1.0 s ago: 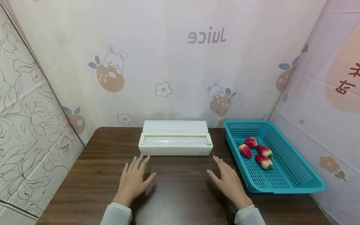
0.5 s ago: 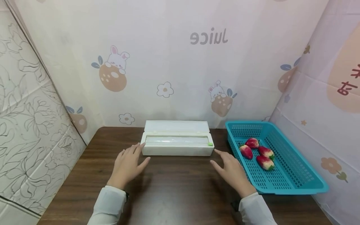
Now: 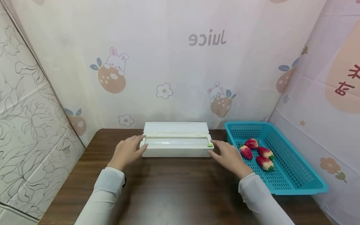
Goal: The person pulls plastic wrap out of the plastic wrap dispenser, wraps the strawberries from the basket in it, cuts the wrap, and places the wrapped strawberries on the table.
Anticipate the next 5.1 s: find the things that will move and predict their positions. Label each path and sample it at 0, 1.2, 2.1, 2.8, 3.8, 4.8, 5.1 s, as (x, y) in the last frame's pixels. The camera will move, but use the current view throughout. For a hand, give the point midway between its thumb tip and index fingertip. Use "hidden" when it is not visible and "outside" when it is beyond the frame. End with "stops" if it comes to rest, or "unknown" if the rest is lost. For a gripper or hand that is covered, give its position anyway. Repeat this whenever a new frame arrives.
left hand: (151, 141) (159, 141) (156, 140) (153, 141) (155, 139) (154, 139) (153, 137)
right hand: (216, 147) (210, 140) (211, 139) stops

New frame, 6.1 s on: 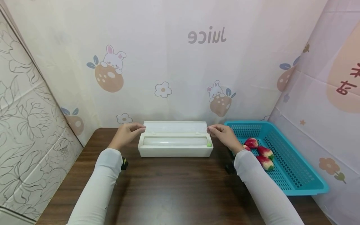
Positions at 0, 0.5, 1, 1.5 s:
left hand: (150, 130) (148, 127) (147, 121) (146, 115)
right hand: (214, 129) (216, 125) (217, 120) (220, 115)

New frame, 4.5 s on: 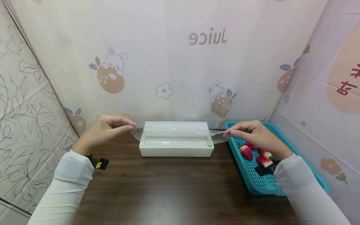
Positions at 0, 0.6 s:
clear plastic wrap sheet: (179, 135) (179, 154)
left hand: (138, 129) (140, 153)
right hand: (235, 133) (229, 159)

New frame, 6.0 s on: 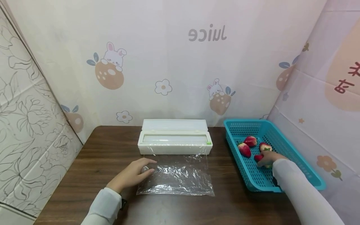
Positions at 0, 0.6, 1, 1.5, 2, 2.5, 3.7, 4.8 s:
red strawberry: (262, 159) (262, 143) (255, 134) (229, 140) (191, 169) (179, 176) stops
left hand: (160, 168) (159, 169) (158, 170) (157, 171) (159, 172) (161, 173) (163, 187) (161, 190)
right hand: (265, 160) (264, 144) (257, 134) (231, 141) (194, 171) (182, 179) (198, 177) (207, 195)

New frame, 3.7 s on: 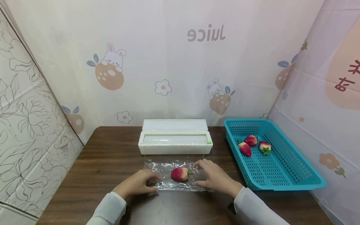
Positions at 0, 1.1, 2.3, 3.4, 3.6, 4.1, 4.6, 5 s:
clear plastic wrap sheet: (175, 172) (176, 170) (177, 164) (178, 161) (178, 162) (178, 160) (178, 157) (179, 154)
red strawberry: (180, 174) (180, 174) (179, 165) (179, 163) (179, 164) (180, 162) (179, 159) (179, 155)
left hand: (164, 187) (162, 189) (167, 162) (180, 166) (181, 166) (181, 161) (181, 158) (181, 157)
right hand: (198, 176) (208, 194) (204, 166) (190, 165) (189, 167) (190, 165) (189, 161) (190, 157)

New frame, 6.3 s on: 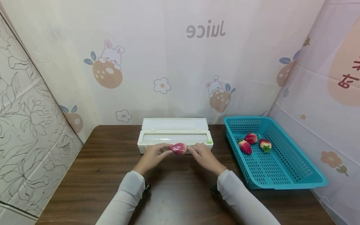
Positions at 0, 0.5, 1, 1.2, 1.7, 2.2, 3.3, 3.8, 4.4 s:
left hand: (178, 150) (175, 150) (175, 154) (179, 157) (180, 154) (179, 154) stops
right hand: (193, 152) (194, 151) (192, 154) (193, 153) (191, 155) (206, 143) (213, 142) (208, 143) (203, 143)

